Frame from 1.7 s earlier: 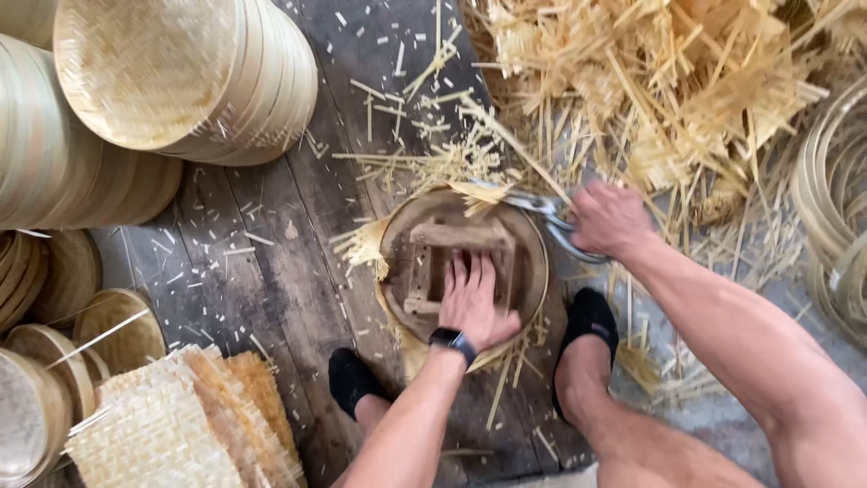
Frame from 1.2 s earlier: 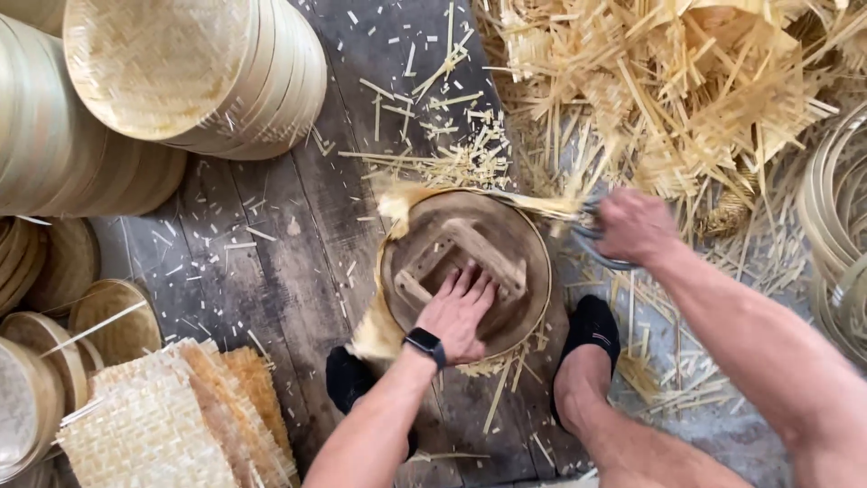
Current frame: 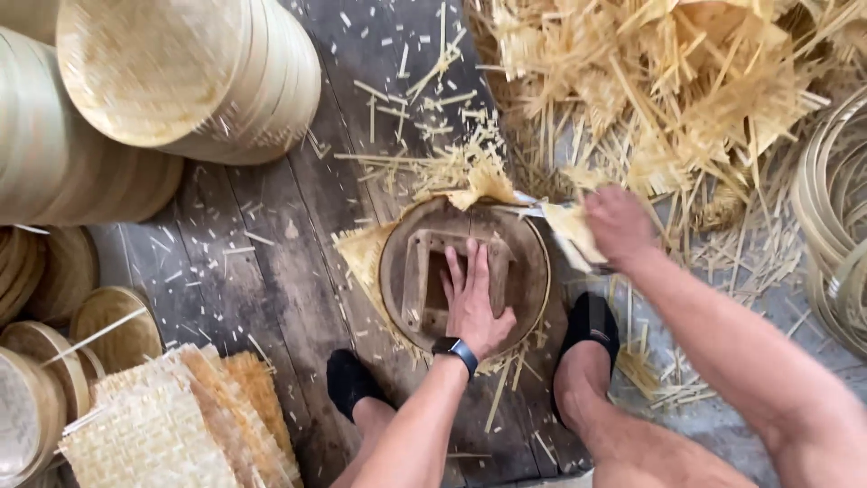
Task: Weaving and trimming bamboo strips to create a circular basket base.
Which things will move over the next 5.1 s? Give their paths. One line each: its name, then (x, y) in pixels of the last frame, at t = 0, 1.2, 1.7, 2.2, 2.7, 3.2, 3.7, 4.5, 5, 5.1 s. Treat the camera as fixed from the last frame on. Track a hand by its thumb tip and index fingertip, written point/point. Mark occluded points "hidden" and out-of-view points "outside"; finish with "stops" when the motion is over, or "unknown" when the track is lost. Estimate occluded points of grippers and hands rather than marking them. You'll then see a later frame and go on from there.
large metal scissors: (549, 211) (567, 215) (579, 213) (590, 224) (578, 221) (548, 185) (657, 177) stops
woven bamboo offcut: hidden (584, 157) (608, 150) (573, 195) (572, 217) (559, 225) (661, 199) stops
left hand: (508, 311)/(479, 244) (514, 301)/(466, 247) (497, 326)/(482, 257) (471, 333)/(486, 269) (458, 351)/(489, 290) (458, 355)/(492, 295) (508, 201)/(503, 198) (433, 190)/(416, 200) (394, 236)/(387, 244) (390, 283)/(386, 285)
right hand: (597, 207)/(599, 210) (588, 218)/(607, 217) (605, 219)/(620, 210) (599, 228)/(619, 212) (613, 237)/(615, 210) (601, 207)/(596, 205) (587, 259)/(589, 255) (549, 287)/(556, 281) (545, 301)/(554, 290) (545, 298)/(551, 289)

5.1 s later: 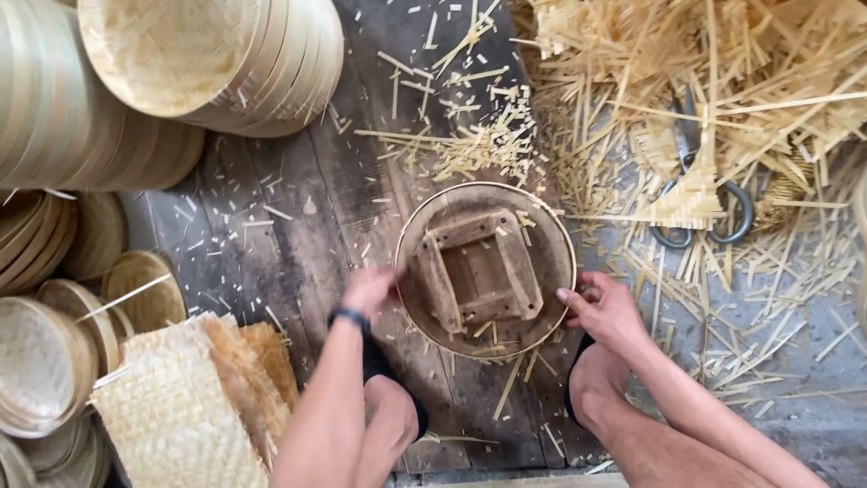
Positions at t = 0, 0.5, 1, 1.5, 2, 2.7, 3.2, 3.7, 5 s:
round wooden stool mold: (485, 270) (489, 252) (485, 257) (519, 253) (582, 277) (507, 264) (456, 256) stops
round woven bamboo tray: (485, 270) (487, 254) (484, 260) (494, 269) (375, 260) (466, 244) (298, 122) (23, 24) outside
square woven bamboo mat: (173, 409) (173, 409) (173, 409) (173, 409) (173, 409) (173, 409) (173, 409) (173, 409) (163, 436)
left hand: (402, 266)/(398, 268) (450, 328)/(447, 318) (469, 331)/(462, 324) (468, 320)/(428, 287) (264, 233)/(297, 205) (581, 280)/(543, 225) (365, 209)/(380, 192) (215, 100)/(228, 69) (203, 390)/(194, 388)
right hand: (561, 292)/(568, 283) (574, 286)/(582, 270) (570, 289)/(577, 283) (536, 227)/(509, 221) (667, 265)/(603, 249) (591, 295)/(593, 307) (593, 295)/(597, 294) (593, 300)/(598, 293) (542, 286)/(538, 303)

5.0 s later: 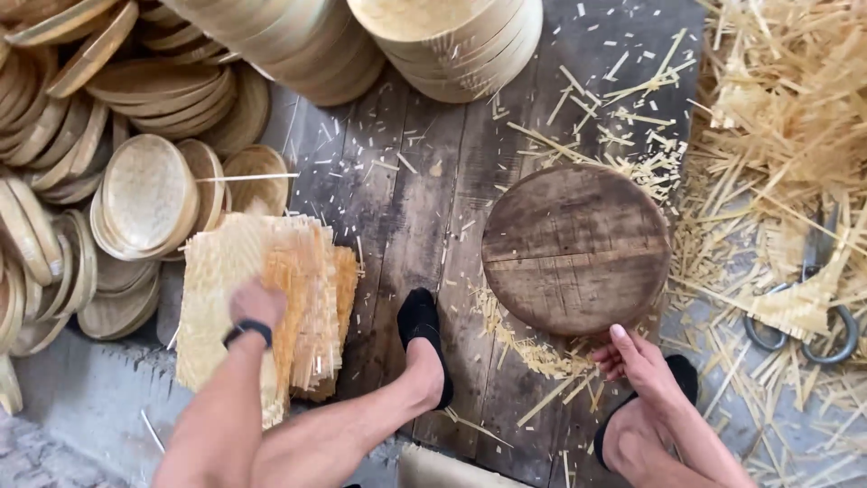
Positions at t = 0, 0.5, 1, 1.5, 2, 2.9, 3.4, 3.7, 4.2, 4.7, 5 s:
square woven bamboo mat: (230, 312) (259, 140) (568, 268) (570, 255) (607, 251) (551, 254) (545, 249) (571, 257) stops
thin bamboo hoop: hidden hidden hidden hidden hidden hidden outside outside (681, 202) (595, 230) (578, 251)
left hand: (273, 290)/(264, 286) (267, 199)/(261, 168) (567, 376)/(603, 340) (487, 253)/(476, 245) (534, 282)/(526, 288) (484, 257)/(470, 244) (480, 248)/(455, 230) (514, 252)/(467, 212) (473, 206)/(510, 206) (457, 220)/(475, 215) (483, 237)/(478, 234)
right hand: (619, 329)/(602, 345) (632, 332)/(606, 343) (657, 296)/(659, 295) (660, 291)/(671, 286) (567, 308)/(571, 260) outside outside outside outside/(850, 262) (758, 234)/(751, 206) (688, 261)/(696, 246)

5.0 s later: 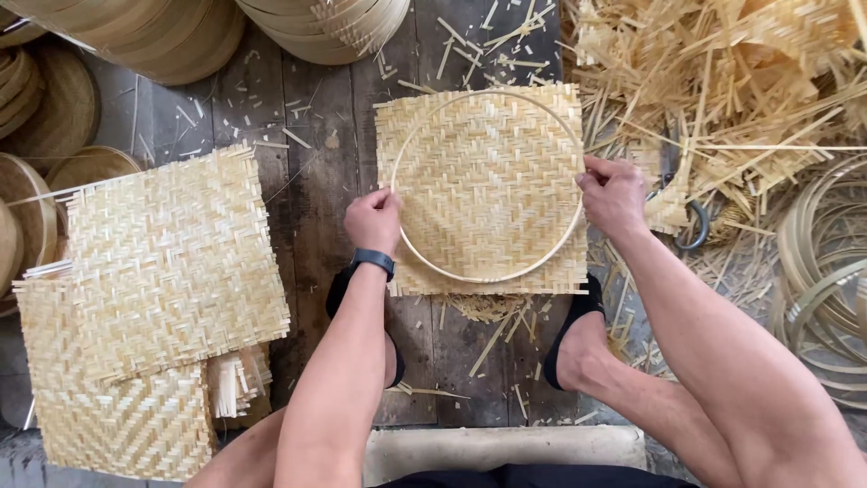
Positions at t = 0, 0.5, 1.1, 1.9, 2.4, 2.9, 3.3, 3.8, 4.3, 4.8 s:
square woven bamboo mat: (481, 190) (481, 190) (481, 190) (502, 167) (493, 177) (499, 196) (489, 200) (494, 209) (477, 183) (455, 184)
thin bamboo hoop: (488, 186) (487, 187) (484, 197) (508, 175) (496, 183) (501, 197) (491, 200) (497, 208) (477, 185) (454, 182)
left hand: (392, 190)/(386, 188) (400, 203)/(391, 197) (401, 205)/(394, 202) (498, 88)/(495, 78) (493, 95)/(490, 100) (486, 112)/(477, 132) (452, 84)/(454, 75) (405, 151)/(409, 178) (413, 168)/(378, 156) (372, 173)/(386, 183)
right hand: (580, 176)/(583, 162) (571, 176)/(577, 166) (570, 181)/(578, 175) (462, 269)/(468, 210) (508, 103)/(510, 86) (540, 109)/(528, 108) (468, 65)/(451, 85) (414, 136)/(439, 134) (676, 186)/(681, 175) (579, 204)/(580, 196)

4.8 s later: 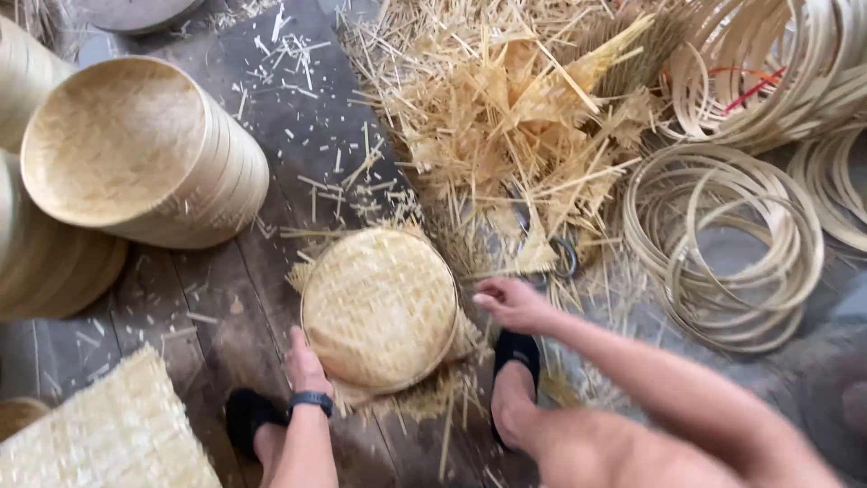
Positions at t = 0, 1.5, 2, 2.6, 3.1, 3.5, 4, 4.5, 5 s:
large metal scissors: (539, 247) (539, 247) (539, 247) (541, 271) (506, 296) (502, 287) (485, 280) (473, 277) (487, 280)
round wooden stool mold: hidden (427, 352) (424, 349) (420, 346) (419, 317) (418, 317) (421, 322) (422, 326) (421, 318)
square woven bamboo mat: (379, 312) (424, 356) (421, 353) (413, 350) (415, 322) (416, 322) (415, 327) (417, 330) (415, 320)
thin bamboo hoop: (378, 310) (427, 352) (424, 349) (420, 346) (419, 317) (418, 317) (421, 322) (422, 326) (421, 318)
woven bamboo offcut: (534, 252) (567, 271) (573, 138) (548, 85) hidden hidden hidden hidden hidden
left hand: (300, 332)/(318, 334) (411, 304)/(392, 275) (411, 304)/(398, 268) (408, 291)/(388, 272) (468, 310)/(377, 315) (470, 327)/(387, 305) (468, 348)/(397, 297) (460, 366)/(404, 297) (474, 335)/(416, 298)
right hand: (476, 298)/(478, 289) (550, 295)/(584, 258) (647, 155)/(643, 150) (543, 313)/(548, 304) (506, 318)/(529, 297) (504, 302)/(530, 289) (486, 293)/(509, 271) (497, 285)/(502, 266) (499, 288)/(498, 255)

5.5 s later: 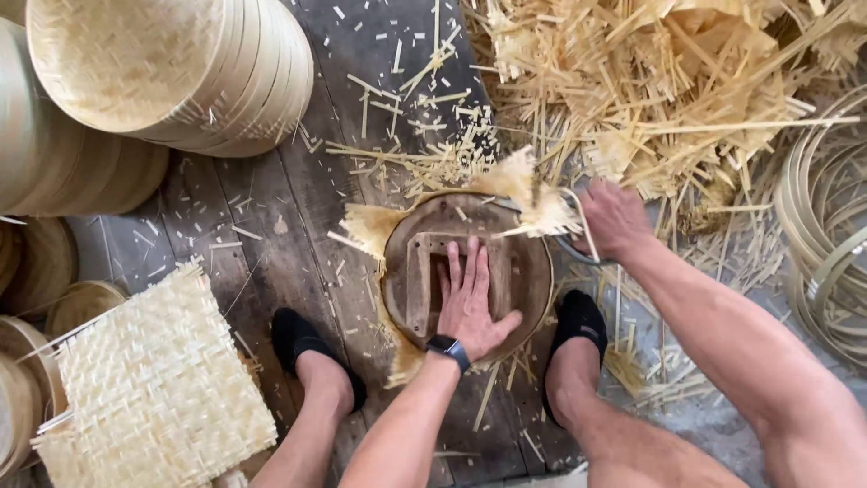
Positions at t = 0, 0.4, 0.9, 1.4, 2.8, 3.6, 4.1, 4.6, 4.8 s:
large metal scissors: (558, 226) (542, 211) (524, 209) (534, 212) (530, 209) (526, 219) (513, 213) (520, 211) (512, 213)
left hand: (515, 323)/(478, 249) (498, 338)/(491, 259) (518, 275)/(448, 248) (513, 306)/(465, 250) (513, 279)/(443, 238) (493, 315)/(475, 243) (478, 324)/(486, 270) (465, 338)/(489, 302) (458, 341)/(487, 307)
right hand: (583, 235)/(591, 202) (563, 233)/(575, 196) (555, 224)/(571, 203) (554, 217)/(574, 202) (540, 223)/(559, 198) (565, 220)/(593, 205) (552, 223)/(559, 191) (557, 216)/(554, 221) (554, 197)/(555, 193)

